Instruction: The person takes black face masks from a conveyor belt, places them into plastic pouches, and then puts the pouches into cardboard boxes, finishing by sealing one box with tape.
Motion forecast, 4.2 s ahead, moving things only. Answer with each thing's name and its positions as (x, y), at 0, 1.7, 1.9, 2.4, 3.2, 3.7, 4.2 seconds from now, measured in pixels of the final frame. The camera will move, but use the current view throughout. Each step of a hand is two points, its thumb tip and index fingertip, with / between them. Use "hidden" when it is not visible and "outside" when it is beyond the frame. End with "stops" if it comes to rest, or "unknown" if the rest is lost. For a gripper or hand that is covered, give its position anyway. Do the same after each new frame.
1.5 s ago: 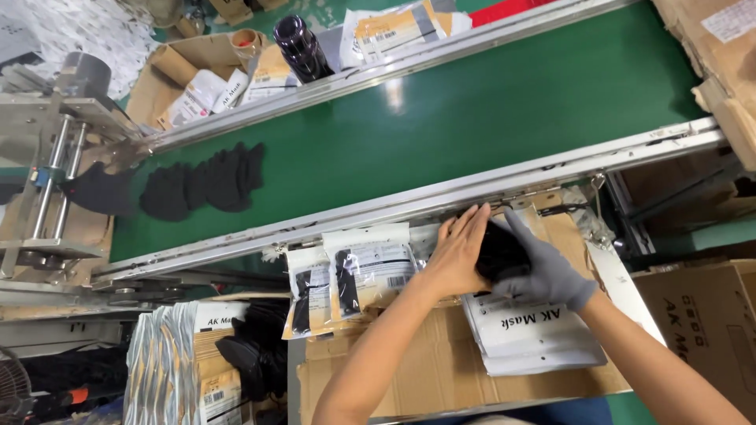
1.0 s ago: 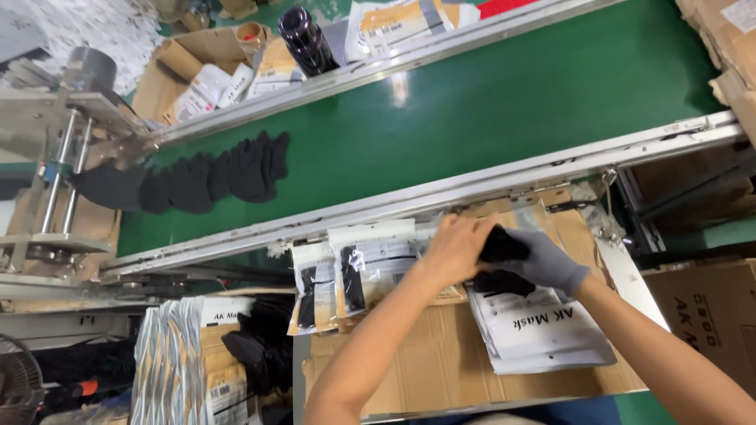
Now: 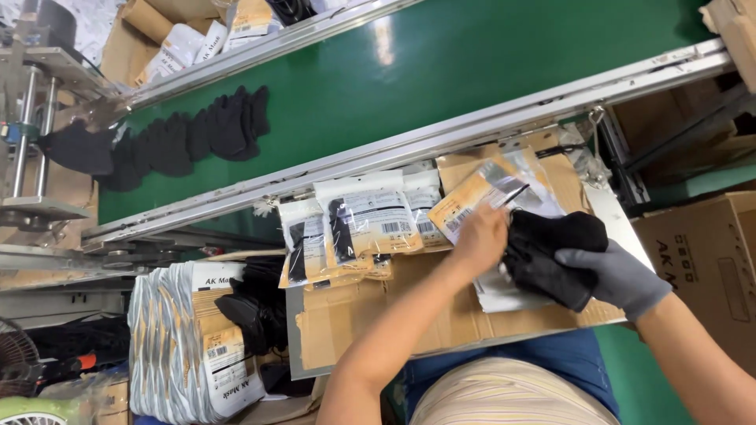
white and orange plastic mask pouch: (484, 203) (376, 255) (319, 227) (328, 225) hidden hidden hidden
bunch of filled mask pouches: (360, 222) (360, 222) (360, 222) (362, 226) outside (728, 279) (736, 261)
left hand: (508, 226)/(506, 220) (352, 223)/(355, 205) (288, 214)/(267, 214) (330, 248)/(320, 239) outside (722, 265)/(734, 209) (707, 279)/(727, 265)
right hand: (565, 253)/(555, 236) (463, 258)/(462, 253) (442, 206)/(449, 206) (394, 215)/(415, 208) outside outside outside

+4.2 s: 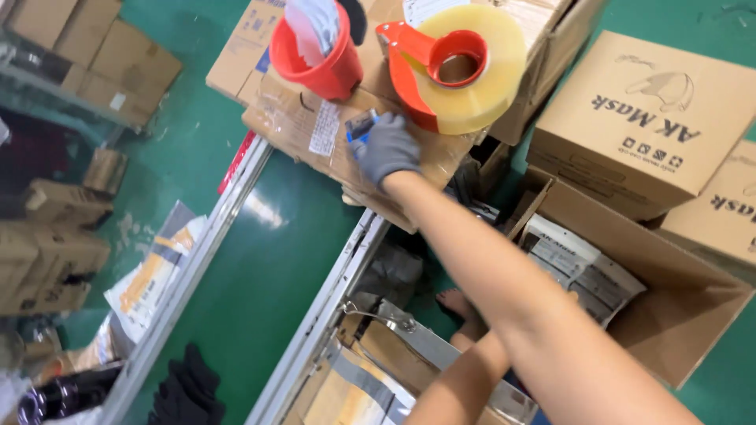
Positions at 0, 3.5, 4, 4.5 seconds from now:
stack of black face masks: (189, 390) (189, 390) (281, 302) (290, 285)
left hand: (573, 306)/(576, 277) outside outside (236, 414)/(196, 398)
right hand: (350, 142)/(384, 123) (333, 295)/(332, 268) (266, 312)/(263, 289) (231, 357)/(234, 311)

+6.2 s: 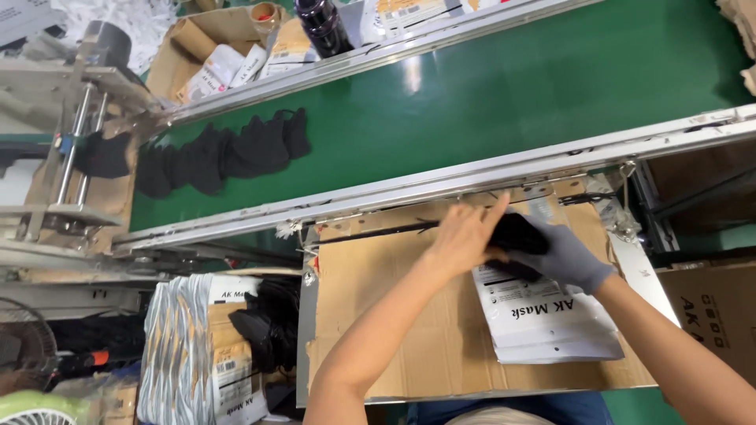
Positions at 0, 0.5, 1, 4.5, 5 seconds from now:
stack of black face masks: (517, 242) (549, 237) (585, 289) (332, 303) (332, 303)
white and orange plastic mask pouch: (543, 305) (533, 267) (504, 242) (360, 287) (360, 287)
stack of black face masks: (230, 153) (230, 153) (230, 153) (230, 153) (356, 125)
left hand: (503, 261)/(493, 181) (553, 309)/(547, 298) (545, 255)/(542, 251) (242, 345)/(238, 350) (286, 160)/(270, 134)
right hand: (514, 261)/(511, 215) (549, 250)/(541, 233) (610, 263)/(602, 250) unknown

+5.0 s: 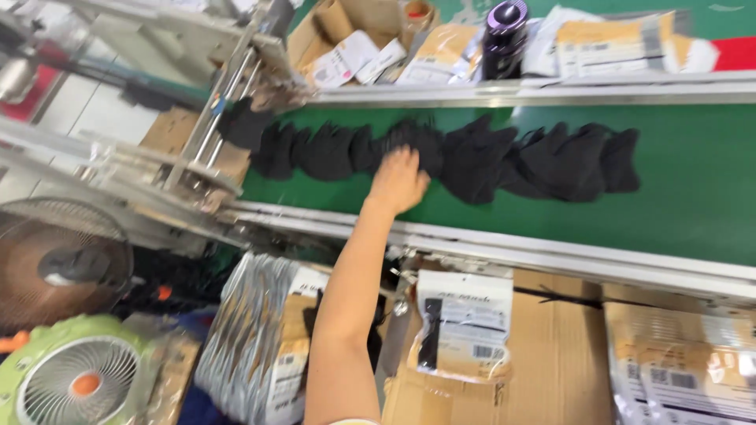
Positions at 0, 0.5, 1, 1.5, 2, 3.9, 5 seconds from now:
stack of black face masks: (508, 159) (531, 159) (604, 181) (716, 359) (699, 399) outside hidden
white and orange plastic mask pouch: (685, 378) (685, 378) (685, 378) (685, 378) (685, 378) (658, 344) outside
left hand: (415, 172)/(408, 142) (435, 165)/(437, 148) (547, 185)/(548, 157) (710, 411)/(672, 311) outside/(696, 326) outside/(723, 419) outside

